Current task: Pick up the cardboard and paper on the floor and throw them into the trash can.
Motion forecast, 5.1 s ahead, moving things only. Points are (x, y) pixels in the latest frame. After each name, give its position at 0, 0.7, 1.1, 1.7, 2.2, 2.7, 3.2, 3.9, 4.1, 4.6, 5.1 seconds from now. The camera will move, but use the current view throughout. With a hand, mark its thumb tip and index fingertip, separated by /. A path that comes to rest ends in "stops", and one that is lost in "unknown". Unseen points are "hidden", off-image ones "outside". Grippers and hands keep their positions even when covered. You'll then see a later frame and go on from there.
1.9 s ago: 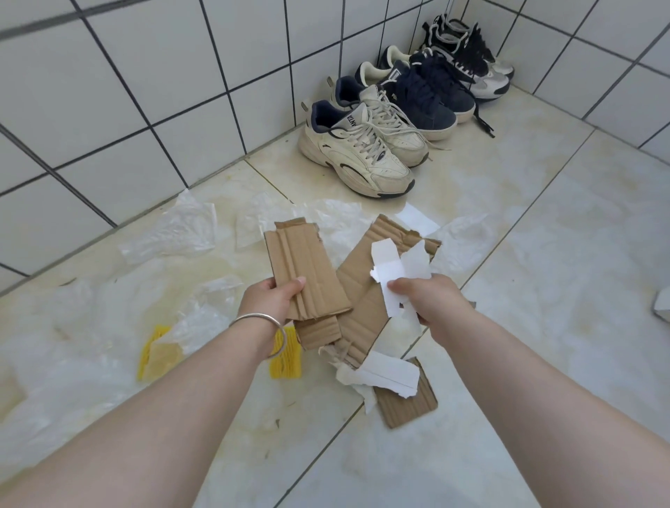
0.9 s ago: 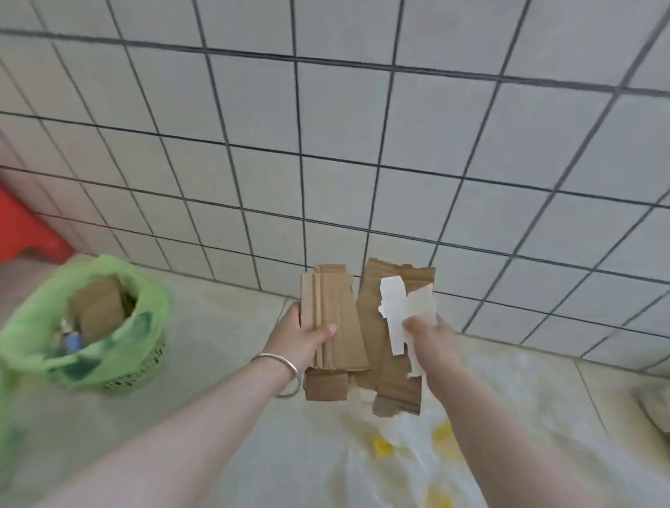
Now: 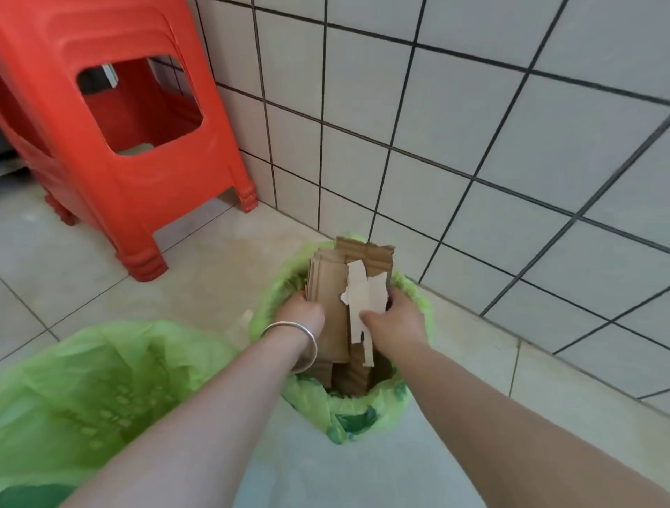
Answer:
stack of brown cardboard pieces: (328, 309) (362, 307) (351, 334) stops
long cardboard with white paper scrap: (364, 304) (378, 281) (390, 290) stops
left hand: (312, 311)/(318, 306) (354, 304)/(328, 254) outside unknown
right hand: (369, 310)/(369, 295) (381, 310)/(409, 276) outside unknown

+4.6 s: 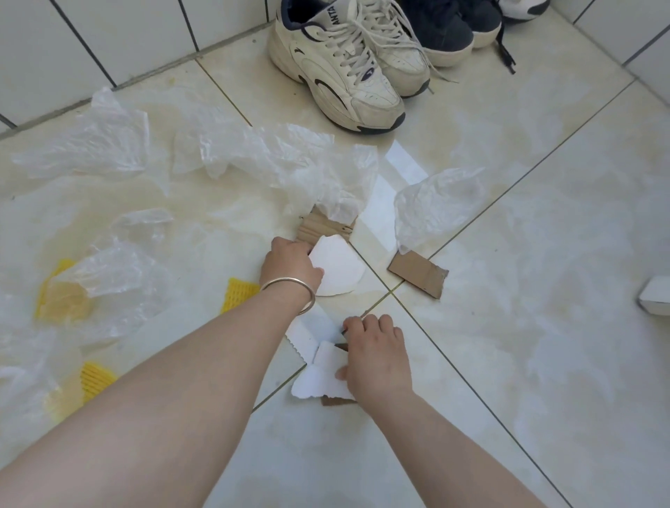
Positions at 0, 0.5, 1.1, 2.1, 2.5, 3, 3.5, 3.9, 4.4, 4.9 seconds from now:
wide torn white paper: (335, 265) (305, 259) (290, 259) (9, 227) hidden hidden hidden hidden hidden hidden
torn white paper strip: (321, 361) (324, 364) (413, 292) (177, 282) hidden hidden hidden hidden hidden hidden
squarish brown cardboard piece: (321, 228) (278, 226) (322, 263) outside hidden hidden hidden hidden hidden hidden
dark brown cardboard piece: (337, 396) (332, 406) (407, 322) (128, 321) outside hidden hidden hidden hidden hidden
small cardboard rectangle: (418, 273) (418, 273) (439, 276) hidden hidden hidden hidden hidden hidden hidden
left hand: (316, 265)/(308, 253) (293, 262)/(285, 253) (294, 263)/(294, 260) (49, 239)/(22, 226) unknown
right hand: (334, 373)/(347, 332) (352, 366)/(349, 354) (418, 289)/(428, 281) (136, 258)/(172, 209) outside unknown

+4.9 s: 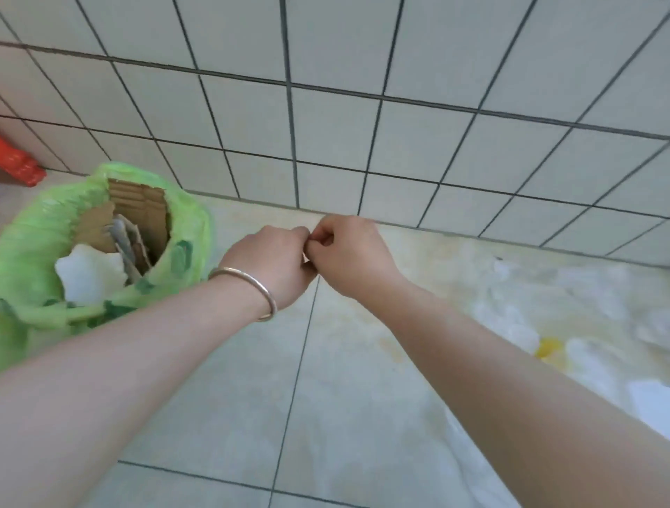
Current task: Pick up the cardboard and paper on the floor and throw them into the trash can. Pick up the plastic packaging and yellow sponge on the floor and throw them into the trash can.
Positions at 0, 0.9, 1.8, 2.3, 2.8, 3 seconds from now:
small yellow foam net: (489, 373) (489, 373) (489, 373) (489, 373) (497, 365) (504, 377)
large clear plastic wrap: (640, 382) (640, 382) (543, 405) (532, 386) (508, 395) (510, 387)
left hand: (312, 254)/(304, 255) (468, 451)/(453, 397) (513, 401)/(502, 428) (505, 356)/(504, 315) (489, 373)/(469, 369) (476, 360)/(464, 370)
right hand: (309, 243)/(305, 249) outside/(583, 497) (517, 409)/(515, 414) (532, 401)/(570, 402) (520, 422)/(527, 434) (519, 405)/(524, 413)

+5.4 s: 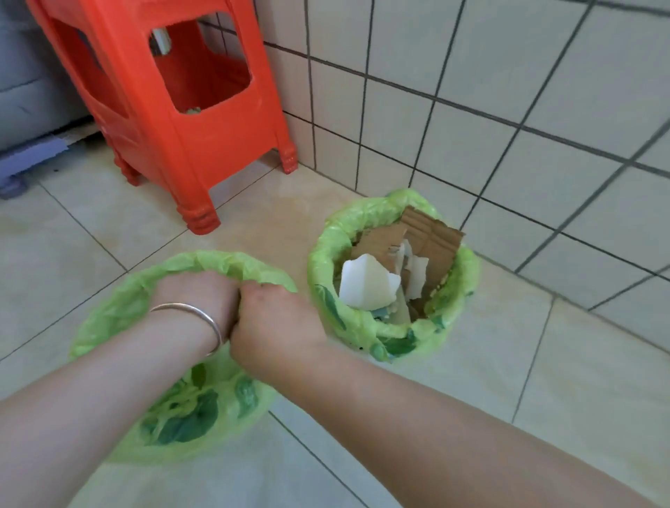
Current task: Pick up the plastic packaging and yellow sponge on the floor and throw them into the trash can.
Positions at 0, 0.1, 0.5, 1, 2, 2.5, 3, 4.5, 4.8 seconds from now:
yellow foam net piece: outside outside outside outside outside outside outside (425, 341) (144, 284)
folded yellow foam net: outside outside outside outside outside outside outside (420, 269) (216, 244)
crumpled clear plastic bag: outside outside outside outside outside outside outside (433, 327) (203, 310)
right hand: (243, 318)/(242, 298) (326, 312)/(316, 301) outside outside outside outside outside (393, 267)/(394, 284) (218, 262)/(212, 262)

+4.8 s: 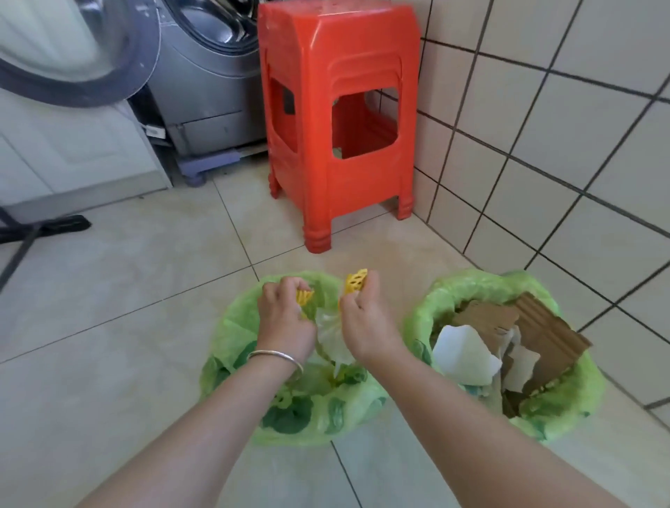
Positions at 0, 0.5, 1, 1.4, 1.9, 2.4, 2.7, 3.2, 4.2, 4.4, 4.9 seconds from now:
folded yellow foam net: (356, 281) (320, 339) hidden hidden hidden hidden hidden hidden hidden hidden hidden
crumpled clear plastic bag: (335, 333) (317, 377) hidden hidden hidden hidden hidden hidden hidden hidden hidden
left hand: (295, 320)/(307, 288) (309, 361)/(312, 331) (310, 325)/(318, 311) (556, 351)/(553, 349) outside unknown
right hand: (351, 295)/(350, 295) (319, 351)/(320, 338) (330, 315)/(327, 298) (574, 360)/(561, 342) unknown

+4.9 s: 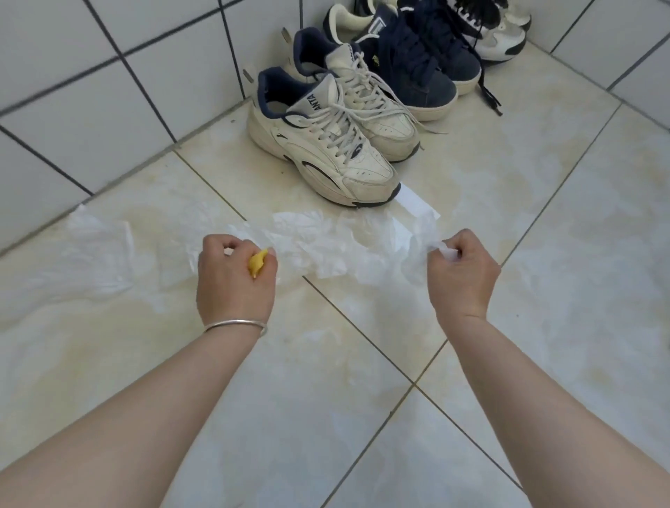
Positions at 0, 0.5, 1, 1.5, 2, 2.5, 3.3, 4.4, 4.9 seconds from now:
square yellow foam net: (258, 262) (310, 266) (298, 291) (131, 292) outside outside (24, 332) (188, 284) outside
small clear plastic scrap: outside outside outside outside outside outside (37, 355) hidden hidden
clear plastic pouch: (84, 257) (84, 257) (84, 257) (84, 257) (84, 257) (90, 256) (78, 335) (217, 304) (16, 335)
long clear plastic wrap: (298, 246) (238, 261) (222, 262) (205, 248) (215, 253) (215, 253) (215, 253) (224, 286) outside
rounded clear plastic bag: (434, 251) (338, 250) (330, 291) (200, 228) (27, 285) (32, 309) (40, 348) (206, 304) outside
left hand: (264, 248)/(258, 261) (318, 268)/(303, 230) (315, 277)/(297, 300) (155, 292)/(129, 300) outside outside (17, 343)/(19, 323) (183, 283)/(183, 280) outside
right hand: (440, 251)/(444, 258) (321, 272)/(346, 225) (317, 284)/(325, 297) (229, 237)/(225, 229) (16, 291)/(57, 250) (52, 298)/(78, 265) (89, 354)/(65, 315) (226, 302)/(218, 294) (14, 338)/outside

